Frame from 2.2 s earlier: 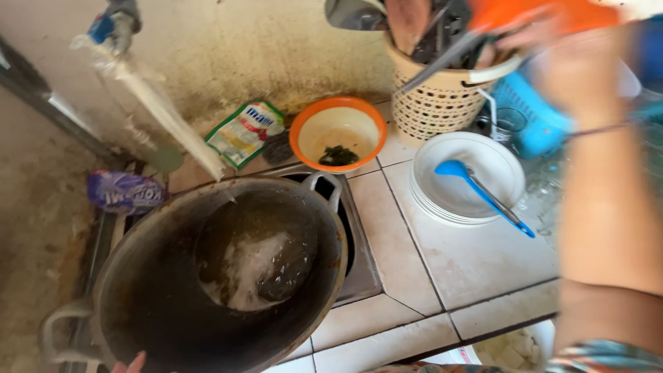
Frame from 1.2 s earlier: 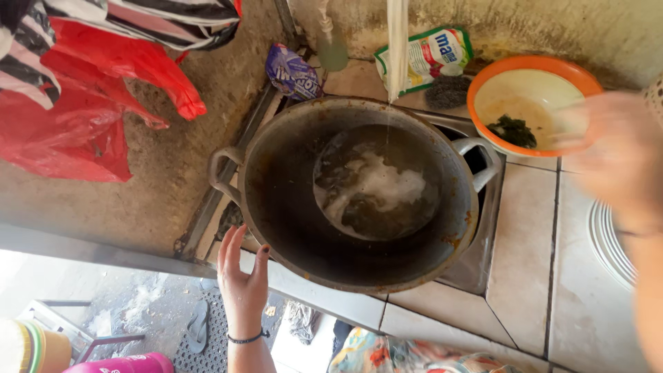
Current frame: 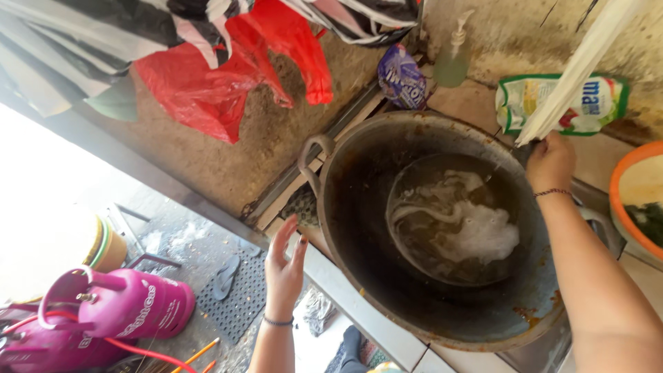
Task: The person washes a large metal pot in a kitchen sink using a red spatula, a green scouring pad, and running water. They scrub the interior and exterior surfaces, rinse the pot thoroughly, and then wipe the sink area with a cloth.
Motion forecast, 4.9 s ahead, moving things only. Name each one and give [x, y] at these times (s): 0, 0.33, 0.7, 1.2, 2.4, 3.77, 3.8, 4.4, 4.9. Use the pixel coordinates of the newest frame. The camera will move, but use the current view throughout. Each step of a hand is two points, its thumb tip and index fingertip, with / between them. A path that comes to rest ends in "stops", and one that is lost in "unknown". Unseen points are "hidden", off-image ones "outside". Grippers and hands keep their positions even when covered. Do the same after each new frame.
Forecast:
large metal wok: [445, 230] [445, 230] [421, 237] [408, 237] [412, 236] [414, 220] [416, 222] [400, 210] [392, 220]
dark steel wool scrubber: [526, 153] [411, 236] [352, 242] [376, 168] [352, 162] [489, 145] [495, 151] [384, 187] [339, 257]
left hand: [304, 239]/[293, 217] [297, 171]/[298, 161] [311, 161]/[319, 176] [313, 170]/[319, 185] [315, 169]/[318, 186] [310, 167]/[314, 183] [310, 167]/[313, 184] [302, 151]/[310, 171] [290, 146]/[302, 167]
right hand: [542, 144]/[536, 139] [419, 240]/[411, 228] [362, 253]/[354, 220] [373, 178]/[379, 152] [345, 168]/[351, 156] [466, 156]/[485, 131] [469, 159]/[488, 134] [370, 201]/[380, 171] [342, 260]/[327, 231]

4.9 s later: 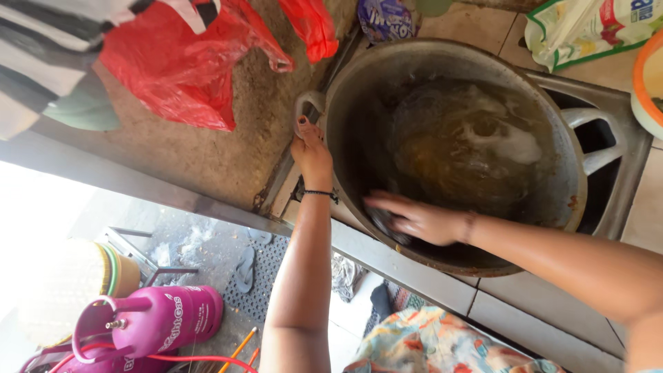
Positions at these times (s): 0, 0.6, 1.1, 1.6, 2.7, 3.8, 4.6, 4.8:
large metal wok: [454, 157] [457, 157] [456, 139] [454, 131] [451, 135] [445, 123] [449, 123] [452, 118]
dark steel wool scrubber: [387, 222] [391, 220] [473, 255] [495, 222] [494, 76] [404, 135] [483, 223] [438, 222]
left hand: [300, 119]/[316, 140] [300, 118]/[316, 138] [303, 108]/[318, 129] [310, 107]/[321, 128] [302, 111]/[316, 129] [308, 120]/[322, 140] [315, 120]/[330, 139] [317, 118]/[330, 139]
right hand: [390, 224]/[365, 199] [384, 221]/[360, 193] [491, 278]/[468, 268] [511, 227]/[485, 213] [502, 98]/[474, 81] [396, 155]/[389, 128] [485, 248]/[458, 222] [439, 245]/[425, 212]

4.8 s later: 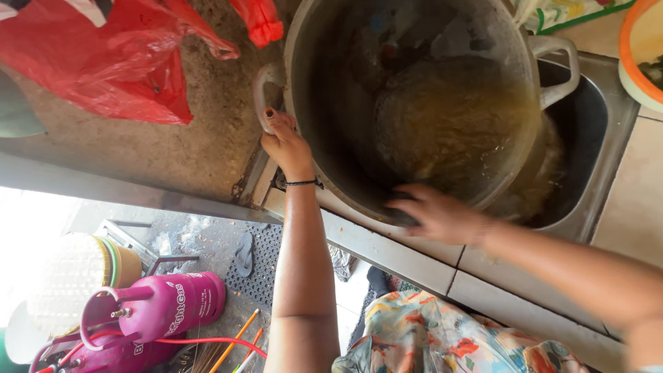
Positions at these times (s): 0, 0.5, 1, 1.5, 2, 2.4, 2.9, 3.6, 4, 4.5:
large metal wok: [412, 102] [410, 96] [409, 107] [401, 103] [395, 107] [398, 113] [398, 112] [391, 110] [384, 130] [374, 155]
dark steel wool scrubber: [406, 210] [420, 208] [346, 88] [349, 62] [455, 62] [394, 144] [440, 154] [387, 160] [435, 126] [336, 88]
left hand: [268, 113]/[288, 132] [268, 117]/[288, 136] [272, 142]/[293, 155] [268, 141]/[289, 155] [268, 141]/[289, 156] [269, 139]/[289, 156] [265, 138]/[287, 159] [275, 122]/[292, 145] [271, 132]/[287, 150] [246, 159]/[270, 174]
right hand: [408, 234]/[392, 201] [413, 230]/[397, 198] [336, 106]/[334, 71] [336, 77]/[338, 42] [426, 84]/[434, 50] [383, 160]/[383, 130] [434, 167]/[433, 139] [384, 178]/[383, 148] [411, 150]/[416, 124] [324, 105]/[326, 74]

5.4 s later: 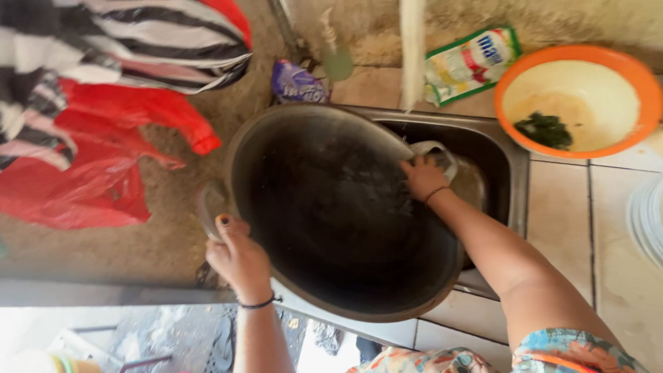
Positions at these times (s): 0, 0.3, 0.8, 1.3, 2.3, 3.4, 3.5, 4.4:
large metal wok: [344, 211] [343, 217] [351, 221] [363, 220] [355, 223] [378, 227] stops
dark steel wool scrubber: [416, 166] [417, 169] [443, 88] [398, 77] [375, 89] stops
green and white dish soap pouch: [471, 65] [471, 65] [471, 65] [471, 65] [452, 60] [525, 107] [506, 108] [499, 104]
left hand: [220, 218]/[244, 226] [212, 221]/[239, 230] [221, 236]/[236, 241] [239, 241]/[245, 242] [232, 250]/[241, 250] [490, 158]/[454, 145] [486, 151]/[458, 138] [469, 139]/[461, 135]
right hand: [403, 181]/[402, 162] [420, 161]/[416, 151] [444, 81]/[450, 65] [411, 63]/[401, 65] [448, 76]/[456, 79] [514, 139]/[510, 128] [508, 139]/[505, 127] [510, 109]/[494, 106]

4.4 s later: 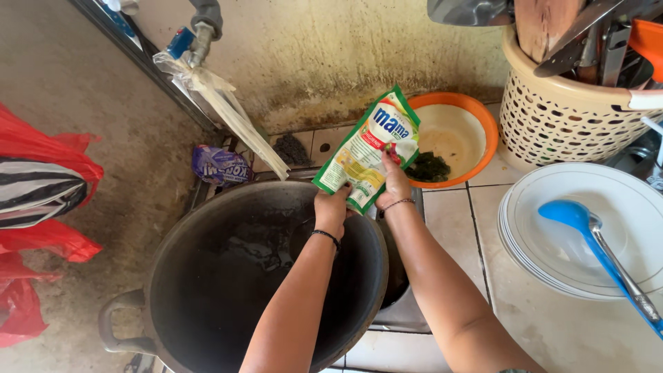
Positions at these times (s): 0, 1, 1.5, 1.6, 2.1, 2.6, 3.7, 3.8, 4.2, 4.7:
large metal wok: [266, 285] [266, 285] [266, 285] [266, 285] [266, 285] [266, 285] [260, 271] [264, 267] [271, 276] [265, 285]
green and white dish soap pouch: [371, 149] [365, 147] [344, 115] [346, 110] stops
green scouring pad: [427, 168] [427, 168] [427, 168] [427, 168] [419, 170] [428, 179] [364, 279] [367, 277] [362, 256] [285, 296]
left hand: [348, 184]/[345, 180] [338, 192]/[314, 190] [257, 321]/[251, 289] [235, 338]/[230, 310] [185, 343]/[179, 333] outside/[138, 360] [148, 256]/[162, 257] [160, 238]/[173, 246] [137, 269]/[158, 274] [136, 325]/[165, 331]
right hand: [384, 151]/[374, 149] [398, 127]/[387, 125] [352, 96]/[368, 86] [357, 101]/[381, 80] [426, 174]/[417, 158] [438, 172]/[423, 162] [349, 263]/[363, 268] [350, 260]/[365, 269] [347, 259]/[348, 247] [295, 311]/[280, 294]

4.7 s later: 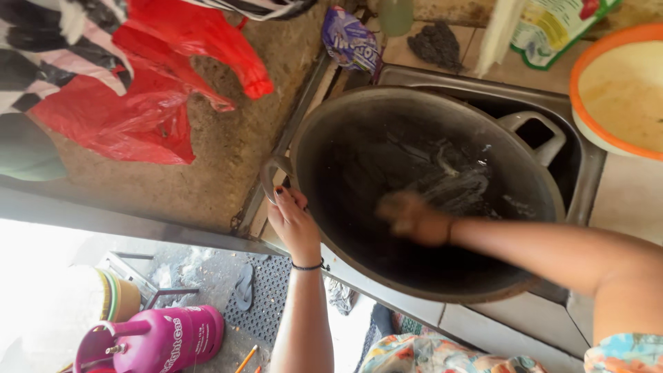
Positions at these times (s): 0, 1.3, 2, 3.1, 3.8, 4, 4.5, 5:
large metal wok: [425, 194] [401, 191] [404, 189] [410, 161] [408, 164] [412, 169] [403, 168] [406, 155]
green scouring pad: [394, 210] [371, 115] [336, 229] [452, 230] [349, 164] [433, 87] [444, 87] [343, 222]
left hand: [276, 189]/[297, 204] [280, 191]/[300, 204] [278, 187]/[298, 201] [283, 190]/[297, 201] [277, 198]/[293, 212] [279, 200]/[295, 214] [283, 206]/[298, 219] [290, 207]/[305, 217]
right hand: [399, 228]/[385, 207] [354, 127]/[362, 110] [359, 250]/[347, 223] [466, 248]/[448, 235] [361, 183]/[349, 169] [398, 111]/[410, 89] [435, 117]/[428, 97] [354, 247]/[342, 224]

